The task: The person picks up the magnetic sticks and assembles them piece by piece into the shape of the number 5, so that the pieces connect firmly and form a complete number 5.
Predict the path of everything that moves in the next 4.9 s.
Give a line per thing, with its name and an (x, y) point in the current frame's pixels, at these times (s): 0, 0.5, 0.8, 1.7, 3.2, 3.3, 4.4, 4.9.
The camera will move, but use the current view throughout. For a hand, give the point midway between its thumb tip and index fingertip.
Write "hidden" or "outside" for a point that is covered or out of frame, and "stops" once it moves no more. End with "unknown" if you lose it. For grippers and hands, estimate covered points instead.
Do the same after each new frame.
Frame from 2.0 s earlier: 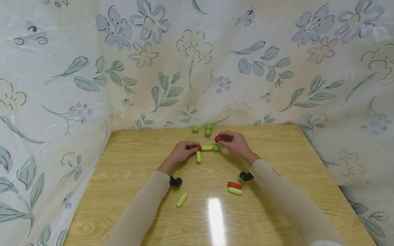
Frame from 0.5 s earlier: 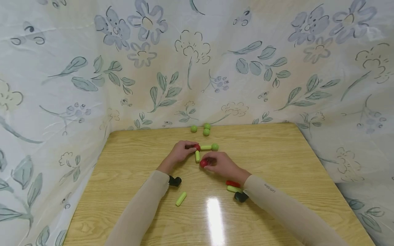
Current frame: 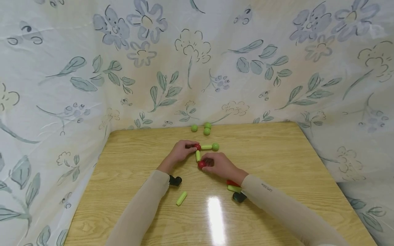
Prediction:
red magnetic stick: (232, 183) (232, 183) (232, 183) (232, 183) (232, 179) (232, 179) (216, 162) (212, 162)
left hand: (199, 146) (199, 147) (199, 147) (192, 149) (200, 166) stops
right hand: (202, 167) (201, 167) (201, 167) (220, 157) (233, 181) (232, 181) (218, 163) (213, 164)

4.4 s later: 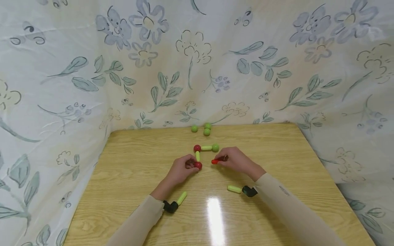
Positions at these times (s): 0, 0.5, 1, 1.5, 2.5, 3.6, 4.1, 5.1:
red magnetic stick: (216, 162) (212, 163) (208, 165) stops
right hand: (218, 163) (213, 164) (209, 166) (208, 166) (214, 148) (211, 130) (209, 129) (209, 133)

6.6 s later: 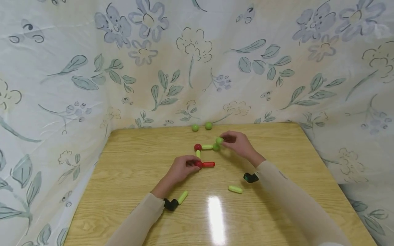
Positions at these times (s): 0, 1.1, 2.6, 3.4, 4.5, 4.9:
green magnetic ball: (219, 141) (219, 161) stops
left hand: (201, 166) (201, 165) (201, 165) (199, 162) (236, 194) (235, 193)
right hand: (222, 141) (222, 161) stops

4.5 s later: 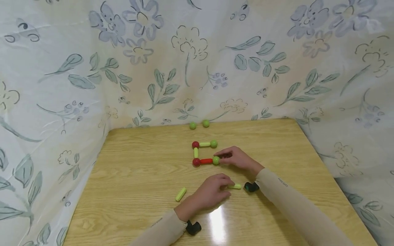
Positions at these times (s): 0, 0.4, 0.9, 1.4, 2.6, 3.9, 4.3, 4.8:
yellow-green magnetic stick: (235, 186) (233, 186) (233, 187) (227, 182) (219, 170) stops
left hand: (234, 190) (234, 189) (235, 188) (230, 183) (221, 173) (221, 172) (219, 172) (215, 167)

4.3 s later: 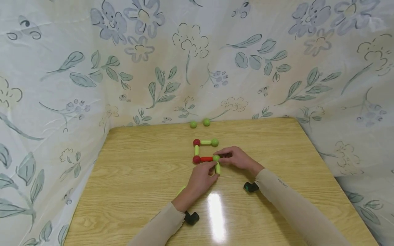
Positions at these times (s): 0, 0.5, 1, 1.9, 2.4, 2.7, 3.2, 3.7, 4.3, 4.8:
left hand: (220, 171) (215, 166) (199, 160) (200, 160) (200, 160) (200, 160) (192, 141) (191, 123) (193, 122) (195, 123)

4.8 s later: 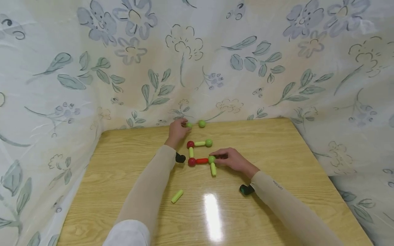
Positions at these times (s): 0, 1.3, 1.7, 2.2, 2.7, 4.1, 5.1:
green magnetic ball: (189, 126) (188, 126) (188, 124) (191, 130) (198, 144) (214, 179) (215, 181)
left hand: (190, 125) (189, 125) (189, 123) (192, 130) (199, 145) (216, 180) (217, 182)

